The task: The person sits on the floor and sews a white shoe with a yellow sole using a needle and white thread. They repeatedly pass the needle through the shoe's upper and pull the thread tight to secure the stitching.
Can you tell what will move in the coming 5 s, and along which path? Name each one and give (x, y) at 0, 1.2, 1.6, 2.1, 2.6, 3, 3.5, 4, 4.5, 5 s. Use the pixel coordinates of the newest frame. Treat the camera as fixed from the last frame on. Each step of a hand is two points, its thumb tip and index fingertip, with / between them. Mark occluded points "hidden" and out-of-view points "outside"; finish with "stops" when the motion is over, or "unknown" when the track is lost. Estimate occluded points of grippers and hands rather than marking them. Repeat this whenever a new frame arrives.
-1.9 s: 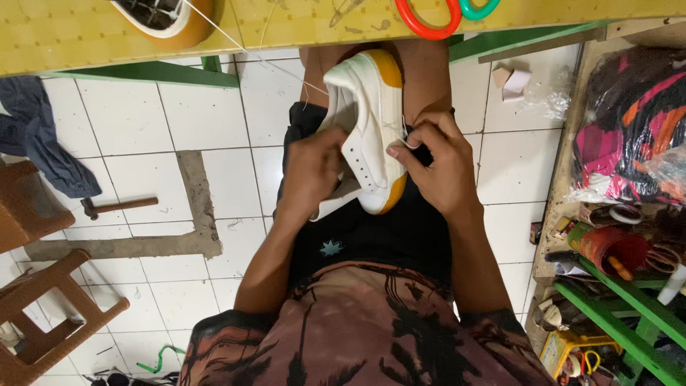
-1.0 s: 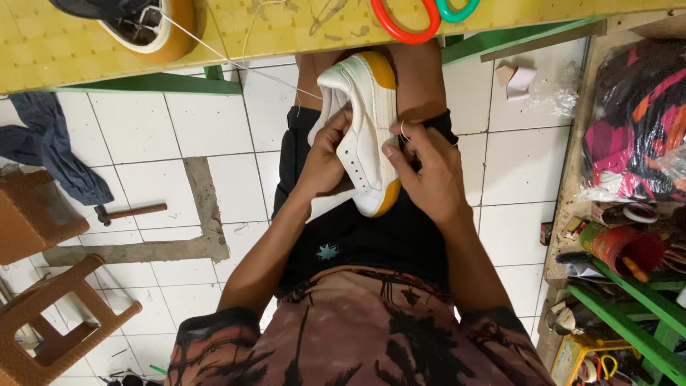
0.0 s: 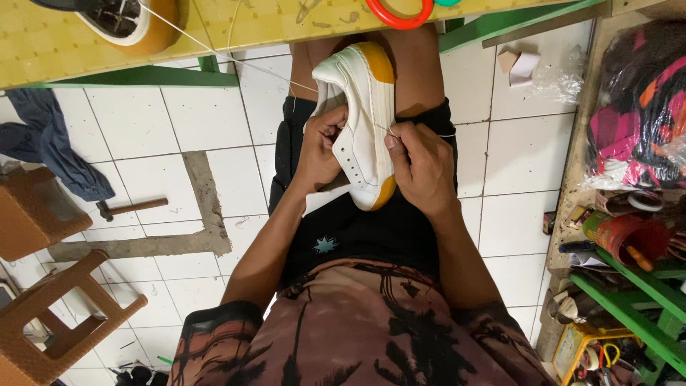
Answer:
dark-handled stitching needle: hidden (398, 151) (396, 155) (406, 149) (416, 143) (415, 139) (415, 135) (406, 123) (395, 124) (395, 127)
white thread: (385, 129) (401, 102) stops
left hand: (365, 141)/(354, 140) (341, 171)/(361, 144) (333, 179)/(357, 151) (323, 172)/(366, 154) (321, 164)/(371, 146) (320, 165)/(374, 147) (320, 167)/(377, 149) (321, 165)/(375, 154) (322, 155)/(363, 149) (327, 144)/(335, 156)
right hand: (392, 138)/(391, 145) (384, 138)/(382, 130) (384, 141)/(383, 135) (427, 145)/(417, 120) (393, 136)/(385, 127) (397, 134)/(386, 125) (401, 135)/(383, 129) (390, 127)/(379, 128) (379, 131)/(381, 132) (383, 127)/(382, 138)

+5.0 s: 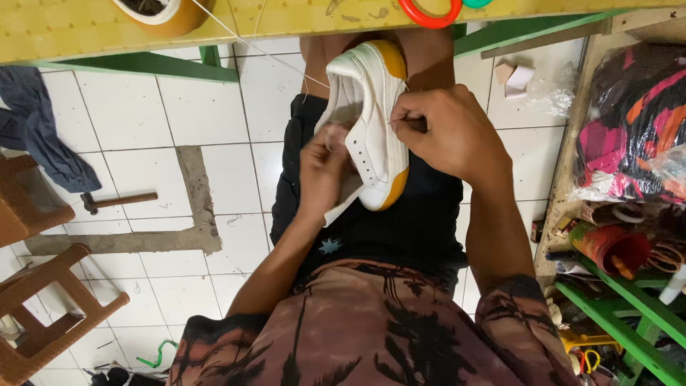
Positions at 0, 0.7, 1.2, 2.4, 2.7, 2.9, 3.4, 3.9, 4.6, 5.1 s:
dark-handled stitching needle: (416, 124) (401, 130) hidden (433, 138) (433, 138) (433, 137) (433, 136) (433, 146) (421, 127) (404, 132)
white thread: (311, 77) (313, 80) (410, 130) (410, 113) (408, 105) (407, 112) (408, 110) (406, 115) (395, 106) (379, 110)
left hand: (345, 139)/(351, 152) (368, 145)/(367, 149) (382, 130)/(382, 124) (372, 131)/(359, 147) stops
right hand: (403, 124)/(403, 135) (407, 130)/(406, 140) (426, 140)/(417, 138) (410, 135)/(406, 135) (418, 125)/(393, 124) (420, 127)/(402, 142) (409, 127)/(419, 105) (402, 145)/(393, 142) (396, 109)/(394, 119) (384, 121)/(377, 120)

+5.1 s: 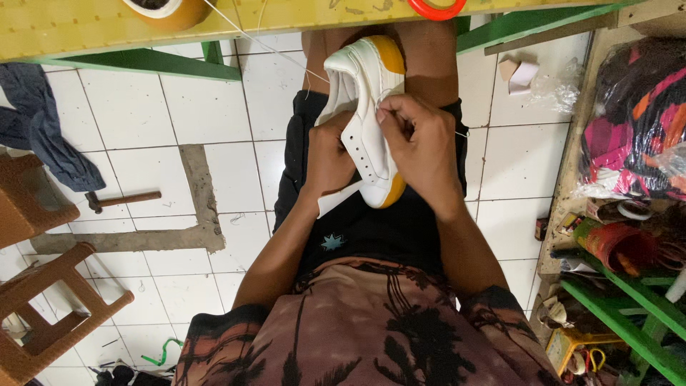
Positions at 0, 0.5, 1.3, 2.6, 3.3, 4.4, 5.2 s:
dark-handled stitching needle: (406, 127) (513, 159) (420, 155) hidden (462, 157) (411, 154) (465, 158)
white thread: (382, 104) (436, 129) (402, 138) (444, 131) (423, 106) (419, 101) (425, 105)
left hand: (377, 127)/(361, 146) (364, 140)/(376, 131) (267, 103)/(279, 135) (387, 137)/(386, 125) (269, 123)/(284, 144) (310, 162)/(383, 146) (311, 164)/(384, 149)
right hand: (386, 115)/(380, 115) (499, 166)/(501, 175) (389, 146)/(407, 148) (403, 140)/(403, 148) (440, 134)/(449, 127) (404, 142)/(400, 136) (449, 140)/(450, 133)

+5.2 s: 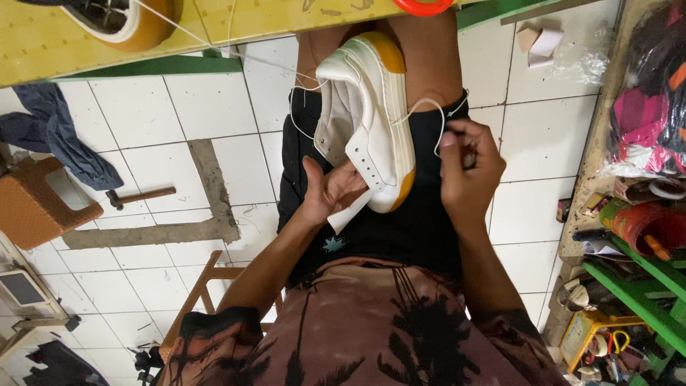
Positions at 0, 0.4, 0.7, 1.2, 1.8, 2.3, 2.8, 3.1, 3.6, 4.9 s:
dark-handled stitching needle: (467, 159) (442, 157) (444, 147) (446, 139) (442, 130) (430, 119) (421, 120) (418, 123) (414, 126) hidden
white thread: (422, 102) (420, 96) (420, 96) (420, 96) (420, 96) (420, 96) (420, 96) (290, 100) (291, 104) (410, 99)
left hand: (305, 169)/(382, 148) (306, 166)/(385, 147) (306, 167)/(384, 148) (309, 167)/(385, 151) (308, 166)/(386, 148) (318, 165)/(394, 139) (320, 163)/(387, 144) (315, 128)/(346, 112) (357, 151)/(362, 137) (377, 144)/(371, 149)
right hand: (449, 140)/(451, 131) (415, 148)/(400, 131) (416, 141)/(401, 130) (418, 138)/(401, 128) (422, 133)/(401, 127) (415, 131)/(398, 131) (400, 133)/(394, 128) (397, 133)/(392, 139) (394, 134)/(393, 137) (405, 132)/(407, 144)

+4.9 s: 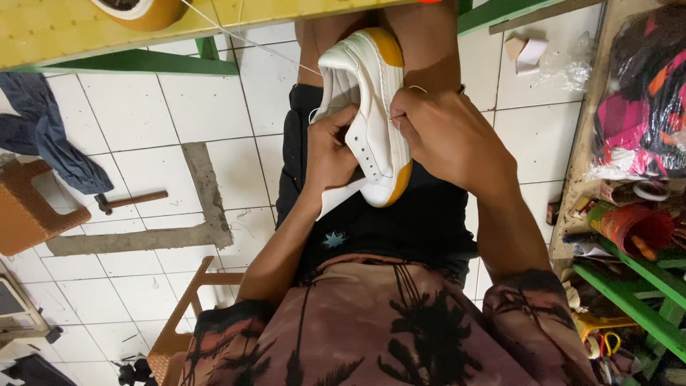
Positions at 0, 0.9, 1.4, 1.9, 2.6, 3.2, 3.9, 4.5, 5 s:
dark-handled stitching needle: hidden (464, 132) (459, 155) (442, 153) (420, 150) (424, 149) (427, 147) (431, 158) hidden
white thread: (411, 90) (418, 115) (411, 98) (409, 90) (415, 99) (420, 136) (408, 124) (395, 132) (399, 126)
left hand: (379, 134)/(373, 139) (376, 127)/(374, 127) (376, 135)/(363, 151) (366, 140)/(354, 159) (368, 139)/(350, 158) (365, 142)/(346, 164) (352, 125)/(357, 140) (338, 110)/(351, 99) (387, 140)/(383, 128)
right hand: (407, 121)/(409, 132) (453, 123)/(446, 125) (448, 135)/(423, 103) (405, 108)/(393, 115) (403, 123)/(399, 119) (435, 158)/(435, 159) (394, 145)/(418, 138) (393, 153)/(382, 130) (402, 138)/(398, 137)

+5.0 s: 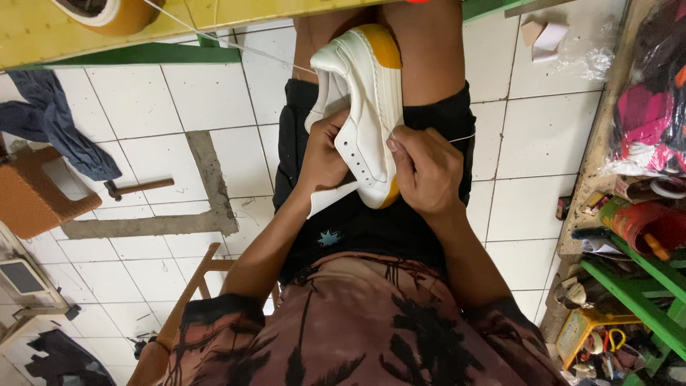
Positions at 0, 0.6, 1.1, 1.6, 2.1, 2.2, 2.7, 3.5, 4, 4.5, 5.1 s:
white sneaker with yellow sole: (361, 114) (362, 117) (358, 122) (420, 142) (412, 152) (413, 153) (406, 161) (358, 118) (364, 118) stops
white thread: (390, 131) (396, 134) (406, 120) (335, 139) (329, 140) (332, 137) (318, 148) (433, 126) (432, 122) (429, 123) (434, 128)
left hand: (378, 145)/(374, 133) (379, 145)/(369, 153) (367, 181)/(385, 177) (461, 248)/(438, 181) (435, 245)/(427, 195) (436, 246)/(429, 197) (418, 246)/(412, 212) (347, 171)/(359, 149) (352, 182)/(361, 156) (357, 200)/(365, 157) (350, 203)/(365, 157)
right hand: (392, 145)/(388, 143) (395, 140)/(391, 144) (407, 140)/(403, 116) (424, 117)/(414, 115) (436, 132)/(421, 126) (438, 131)/(424, 125) (453, 140)/(433, 130) (501, 154)/(515, 106) (386, 155)/(410, 134) (400, 150)/(399, 138) (409, 157)/(398, 142)

